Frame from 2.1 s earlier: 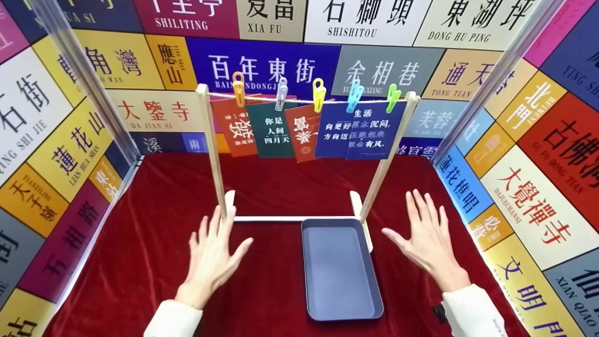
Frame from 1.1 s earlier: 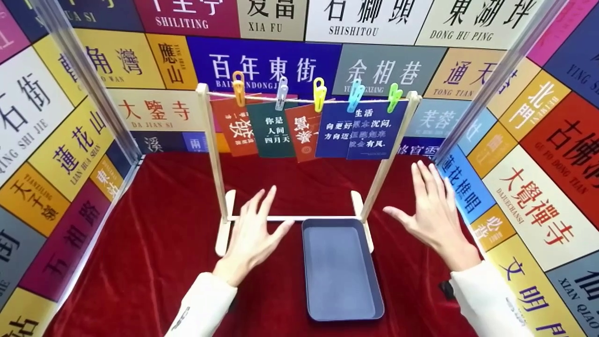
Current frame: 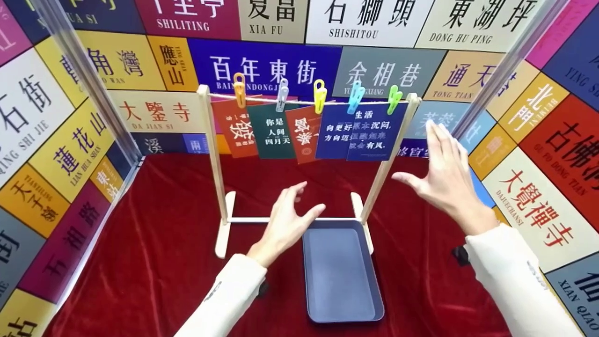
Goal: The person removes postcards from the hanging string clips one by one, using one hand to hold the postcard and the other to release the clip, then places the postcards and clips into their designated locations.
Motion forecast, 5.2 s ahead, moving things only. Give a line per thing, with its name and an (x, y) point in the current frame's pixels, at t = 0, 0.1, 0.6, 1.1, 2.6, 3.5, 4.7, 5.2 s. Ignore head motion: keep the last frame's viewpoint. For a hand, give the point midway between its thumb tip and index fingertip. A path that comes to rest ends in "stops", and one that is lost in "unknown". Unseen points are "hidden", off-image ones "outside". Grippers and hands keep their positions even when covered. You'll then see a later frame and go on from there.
blue postcard with four lines of text: (373, 132) (373, 132) (373, 132) (373, 132) (373, 132) (375, 135) (367, 151) (358, 159)
green clothespin: (394, 99) (394, 99) (394, 99) (394, 99) (393, 99) (394, 100) (398, 92) (384, 106)
left hand: (320, 190) (323, 190) (340, 177) (348, 165) (359, 148) (358, 151) (351, 167) (341, 174)
right hand: (416, 146) (417, 143) (421, 119) (414, 102) (394, 90) (396, 97) (400, 84) (389, 102)

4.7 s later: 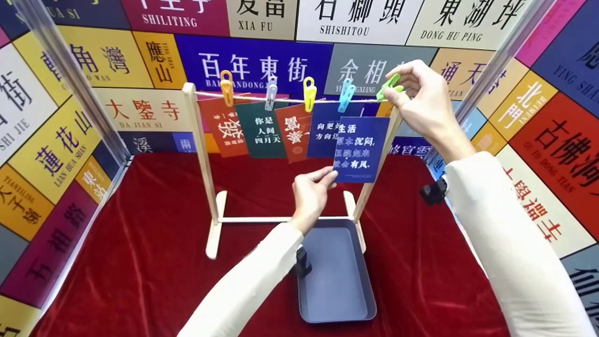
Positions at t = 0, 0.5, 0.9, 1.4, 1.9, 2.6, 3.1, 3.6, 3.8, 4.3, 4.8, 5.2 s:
blue postcard with four lines of text: (358, 150) (350, 157) (344, 165) (329, 173) (311, 181) (298, 194) (288, 203) (284, 214) (281, 217) (274, 227) (271, 238) (267, 245)
green clothespin: (388, 89) (375, 104) (369, 119) (363, 132) (358, 150) (347, 169) (338, 184) (332, 196) (331, 200) (332, 209) (333, 214) (330, 221)
left hand: (342, 165) (333, 173) (328, 181) (314, 189) (298, 198) (285, 209) (276, 220) (273, 231) (270, 234) (265, 243) (262, 252) (257, 258)
right hand: (390, 81) (380, 99) (374, 115) (372, 128) (364, 142) (354, 162) (345, 178) (338, 193) (338, 197) (339, 205) (338, 210) (336, 216)

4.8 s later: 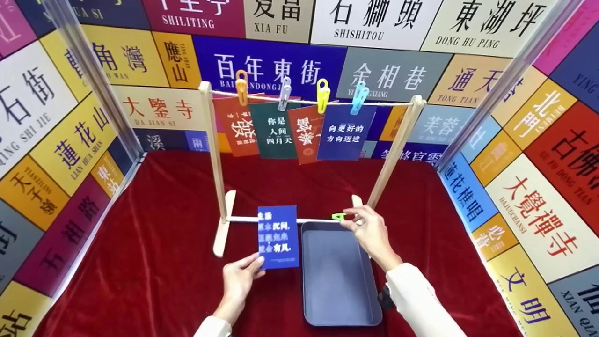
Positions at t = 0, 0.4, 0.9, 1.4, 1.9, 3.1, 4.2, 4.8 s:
blue postcard with four lines of text: (278, 238) (274, 245) (272, 255) (270, 261) (270, 263) (273, 265) (273, 265) (279, 267)
green clothespin: (341, 217) (337, 224) (333, 231) (331, 235) (332, 238) (332, 246) stops
left hand: (269, 252) (263, 257) (263, 267) (262, 273) (261, 275) (262, 277) (261, 277) (268, 268)
right hand: (347, 213) (344, 219) (340, 226) (340, 231) (340, 234) (339, 243) (340, 237) (340, 232)

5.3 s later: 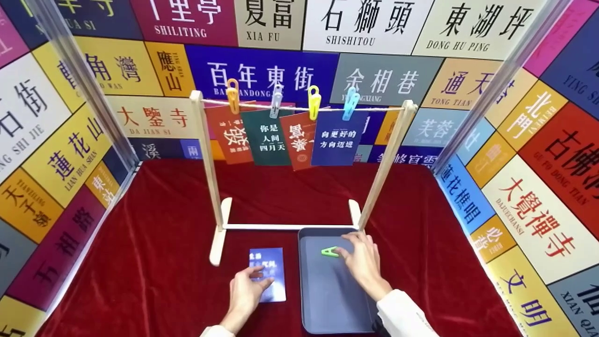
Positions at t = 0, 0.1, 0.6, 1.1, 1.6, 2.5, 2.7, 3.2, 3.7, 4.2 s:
left hand: (275, 269) (277, 267) (286, 252) (294, 237) (304, 224) (315, 198) (318, 194) (321, 184) (320, 172) (322, 162)
right hand: (344, 238) (345, 236) (349, 226) (356, 211) (357, 202) (361, 181) (361, 176) (363, 161) (363, 149) (366, 129)

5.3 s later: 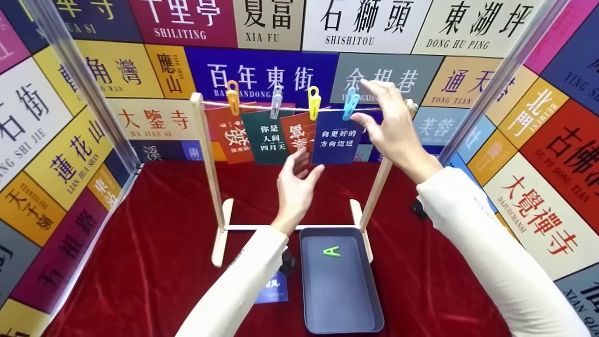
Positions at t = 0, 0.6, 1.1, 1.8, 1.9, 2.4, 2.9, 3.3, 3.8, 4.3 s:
blue postcard with two lines of text: (338, 138) (338, 138) (339, 138) (339, 143) (340, 143) (341, 144) (341, 147) (340, 150) stops
left hand: (320, 152) (320, 150) (323, 150) (326, 156) (327, 156) (326, 157) (326, 159) (325, 163) stops
right hand: (362, 93) (356, 90) (353, 90) (353, 93) (354, 93) (354, 95) (356, 91) (360, 85) (364, 81) (364, 78)

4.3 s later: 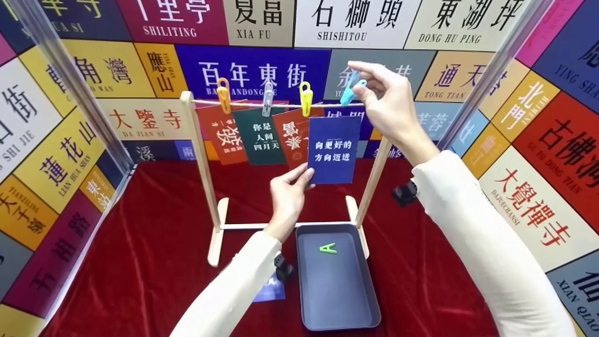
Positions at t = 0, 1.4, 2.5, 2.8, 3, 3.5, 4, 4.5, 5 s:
blue postcard with two lines of text: (332, 150) (317, 167) (303, 193) (303, 204) (301, 205) (292, 213) (284, 222) (279, 229) (272, 237)
light blue clothespin: (351, 92) (349, 118) (344, 158) (343, 165) (343, 167) (343, 180) (337, 193) (333, 206) (333, 217)
left hand: (317, 162) (302, 181) (288, 204) (288, 215) (287, 217) (279, 225) (273, 234) (269, 241) (262, 249)
right hand: (356, 72) (365, 114) (357, 152) (356, 159) (357, 163) (354, 174) (350, 189) (347, 202) (345, 212)

